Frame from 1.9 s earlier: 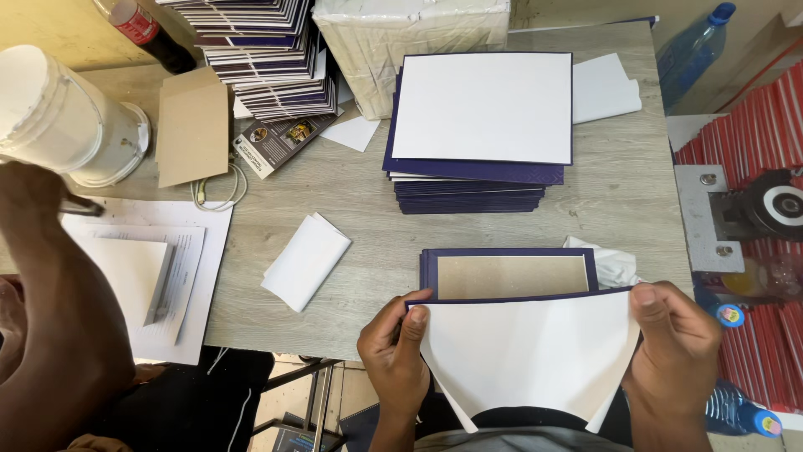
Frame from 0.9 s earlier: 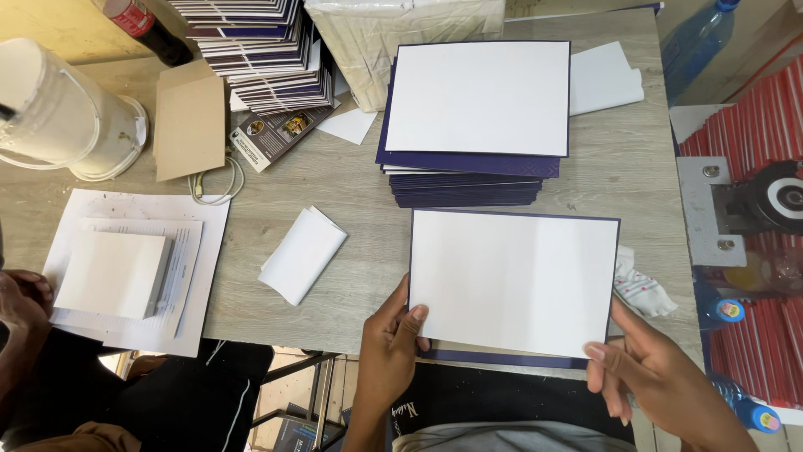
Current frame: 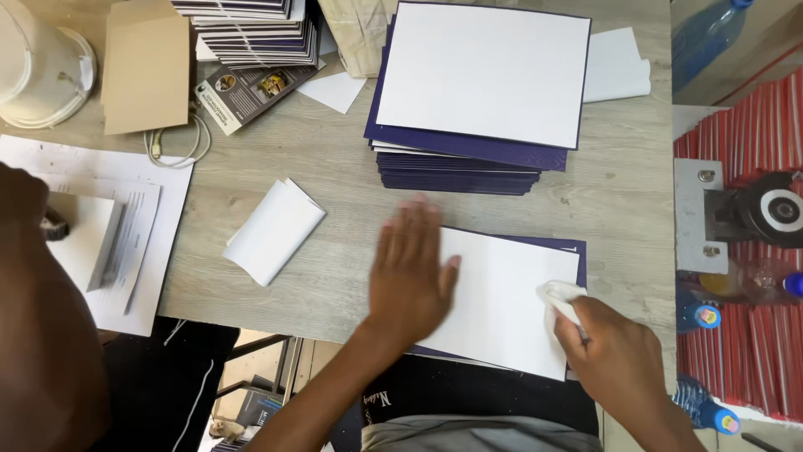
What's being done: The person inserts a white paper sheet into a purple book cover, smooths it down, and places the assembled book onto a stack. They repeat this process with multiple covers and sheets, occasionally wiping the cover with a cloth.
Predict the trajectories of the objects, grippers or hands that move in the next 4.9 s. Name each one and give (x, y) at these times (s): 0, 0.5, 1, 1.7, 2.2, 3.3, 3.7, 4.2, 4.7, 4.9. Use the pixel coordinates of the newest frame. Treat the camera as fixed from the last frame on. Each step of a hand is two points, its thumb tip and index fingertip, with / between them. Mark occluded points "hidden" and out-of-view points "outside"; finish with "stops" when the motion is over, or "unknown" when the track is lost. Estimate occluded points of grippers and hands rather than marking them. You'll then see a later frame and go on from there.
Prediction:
purple book cover with white lining: (489, 299) (487, 298) (487, 297) (470, 307) (493, 312) (508, 315) (507, 330) (500, 215) (492, 72) (492, 72)
white paper sheet: (275, 232) (275, 232) (275, 232) (275, 232) (275, 232) (275, 232) (275, 232) (284, 234) (292, 250) (347, 322)
white cloth with pink dots: (561, 301) (442, 232) (410, 341) (531, 344) (350, 266) (645, 291) stops
left hand: (458, 263)/(436, 214) (436, 260)/(412, 220) (419, 258)/(412, 218) (585, 428)/(550, 318) (568, 380)/(579, 331) (431, 236)/(441, 239) (436, 252)/(414, 219) (262, 216)/(247, 197) (272, 233)/(283, 234) (320, 297)/(328, 296)
right hand: (571, 328)/(573, 328) (469, 250)/(488, 256) (458, 366)/(473, 361) (590, 303)/(625, 334) (431, 222)/(458, 237) (585, 284)/(596, 260) (599, 301)/(597, 274) unknown

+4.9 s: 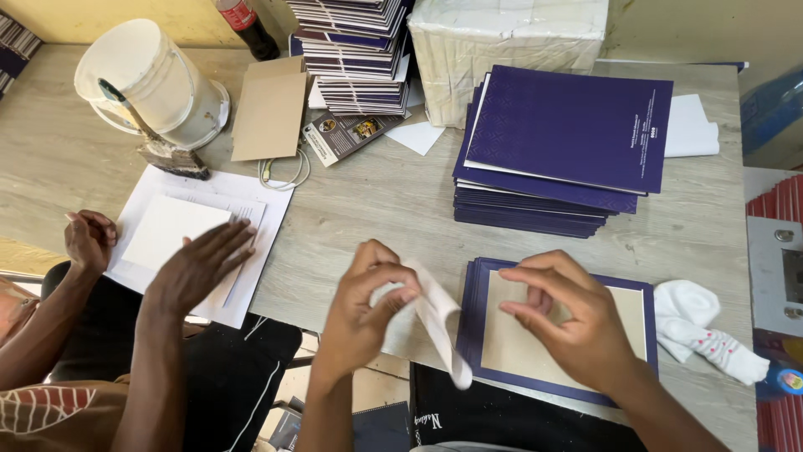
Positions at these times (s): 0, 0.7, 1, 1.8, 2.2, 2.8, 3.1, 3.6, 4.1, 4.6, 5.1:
purple book cover: (562, 333) (562, 333) (564, 336) (573, 351) (571, 362) (577, 368) (579, 369) (575, 372) (573, 374) (571, 374) (566, 370)
white paper sheet: (433, 320) (565, 350) (560, 346) (569, 363) (567, 370) (575, 375) (577, 376) (574, 376) (573, 379) (570, 379) (565, 375)
left hand: (414, 295)/(419, 296) (475, 304)/(482, 310) (485, 306)/(466, 275) (477, 316)/(468, 282) (469, 323)/(463, 298) (491, 335)/(475, 291) (493, 333)/(490, 311) (484, 330)/(488, 314) (480, 329)/(487, 318) (477, 325)/(485, 316) (473, 329)/(481, 319)
right hand: (508, 318)/(506, 287) (655, 333)/(662, 346) (641, 322)/(645, 321) (688, 326)/(679, 362) (685, 328)/(677, 367) (687, 331)/(673, 349) (685, 331)/(674, 348) (682, 335)/(672, 353) (681, 340)/(672, 360) (676, 339)/(666, 362) (676, 338)/(669, 376)

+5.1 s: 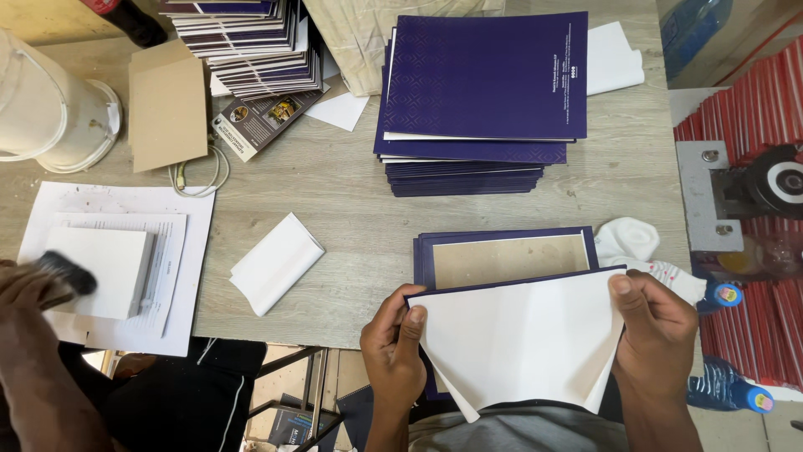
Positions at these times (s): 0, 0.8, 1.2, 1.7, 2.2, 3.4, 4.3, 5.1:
purple book cover: (517, 339) (525, 344) (519, 345) (519, 279) (535, 296) (518, 290) stops
white paper sheet: (517, 343) (525, 347) (519, 348) (519, 279) (535, 296) (523, 290) stops
white cloth with pink dots: (640, 251) (640, 251) (640, 251) (640, 251) (640, 251) (503, 256) (606, 311) (587, 352)
left hand: (418, 314)/(428, 300) (438, 319)/(438, 298) (425, 316)/(433, 300) (433, 290)/(427, 272) (414, 314)/(401, 290) (457, 273)/(436, 231) (467, 308)/(443, 259) (449, 242)/(442, 217)
right hand: (619, 283)/(617, 322) (619, 280)/(616, 285) (615, 280)/(609, 292) (615, 326)/(594, 308) (657, 314)/(649, 296) (483, 289)/(491, 295) (614, 315)/(614, 330) (514, 345)/(510, 352)

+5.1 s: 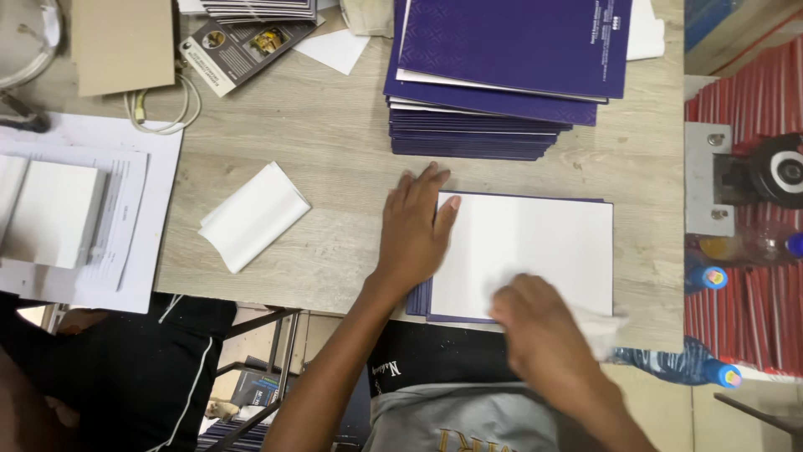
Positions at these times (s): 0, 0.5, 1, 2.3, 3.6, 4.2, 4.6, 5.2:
purple book cover: (521, 260) (523, 259) (525, 265) (589, 132) (544, 45) stops
purple book cover: (542, 310) (542, 310) (542, 310) (542, 310) (542, 310) (519, 271) (532, 278) (551, 306)
white paper sheet: (522, 260) (524, 259) (525, 265) (589, 132) (544, 45) stops
white paper sheet: (255, 216) (255, 216) (255, 216) (255, 216) (482, 324) (505, 274) (508, 280) (517, 301)
white cloth with pink dots: (590, 329) (593, 349) (524, 230) (664, 244) stops
left hand: (455, 206)/(445, 180) (466, 216)/(448, 175) (561, 327)/(567, 274) (334, 197)/(302, 149) (429, 291)/(432, 295) (446, 245)/(423, 213) (466, 261)/(414, 218) (441, 270)/(433, 237)
right hand: (509, 318)/(505, 326) (605, 313)/(603, 312) (453, 291)/(451, 310) (702, 117)/(734, 104) (592, 340)/(591, 335) (587, 248)/(602, 232) (598, 261)/(629, 227) (656, 255)/(647, 266)

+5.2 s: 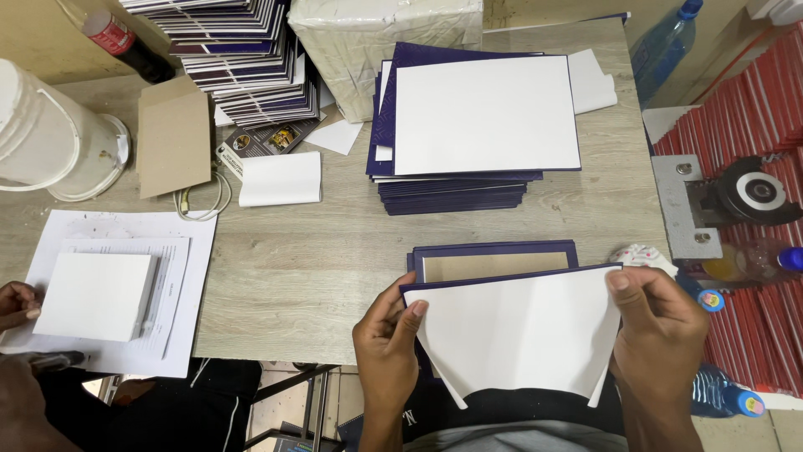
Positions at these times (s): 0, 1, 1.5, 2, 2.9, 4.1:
purple book cover: (514, 334) (514, 347) (482, 312) (514, 299) (516, 304) (506, 310)
white paper sheet: (514, 336) (513, 350) (482, 312) (513, 299) (518, 302) (496, 311)
white cloth with pink dots: (642, 259) (642, 259) (642, 259) (642, 259) hidden (530, 300)
left hand: (423, 311)/(416, 283) (410, 318)/(423, 304) (369, 294)/(387, 289) (426, 328)/(407, 287) (559, 325)/(543, 270) (599, 385)/(572, 313)
right hand: (617, 280)/(614, 291) (633, 287)/(626, 295) (582, 327)/(570, 345) (612, 347)/(602, 353) (557, 229)/(584, 246) (565, 300)/(573, 297)

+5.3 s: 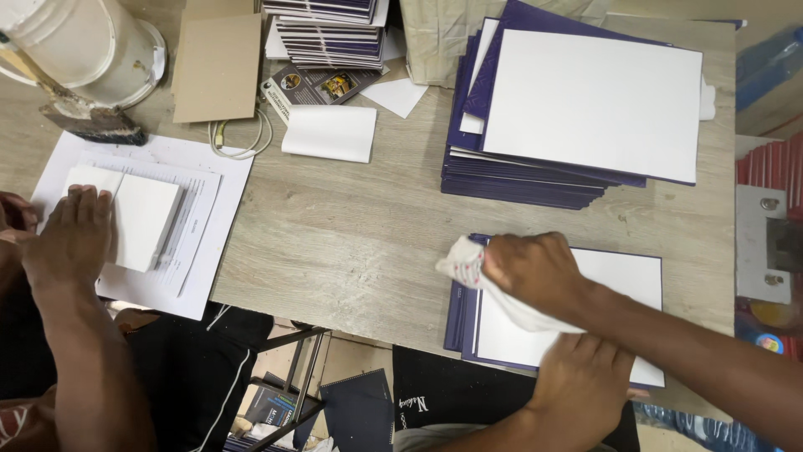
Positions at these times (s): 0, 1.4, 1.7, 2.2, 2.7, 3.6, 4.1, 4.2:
purple book cover: (568, 311) (689, 78) (609, 91) (617, 91) stops
purple book cover: (564, 318) (564, 318) (564, 318) (564, 318) (564, 318) (563, 312) (569, 335) (567, 335)
white paper sheet: (329, 133) (329, 133) (322, 134) (415, 240) (538, 391) (556, 320) (561, 338) (559, 338)
white cloth with pink dots: (496, 286) outside stops
left hand: (114, 192)/(111, 166) (359, 152)/(366, 137) (346, 113)/(358, 106) (395, 236)/(398, 234) (490, 353)/(485, 356) (495, 285)/(476, 269) (494, 290)/(495, 283) (487, 288)/(491, 294)
right hand: (496, 258)/(512, 276) outside (714, 178)/(685, 154) (555, 289)/(563, 267) (636, 438)/(643, 440) (649, 303)/(657, 280) (664, 303)/(664, 302) (663, 304)/(663, 302)

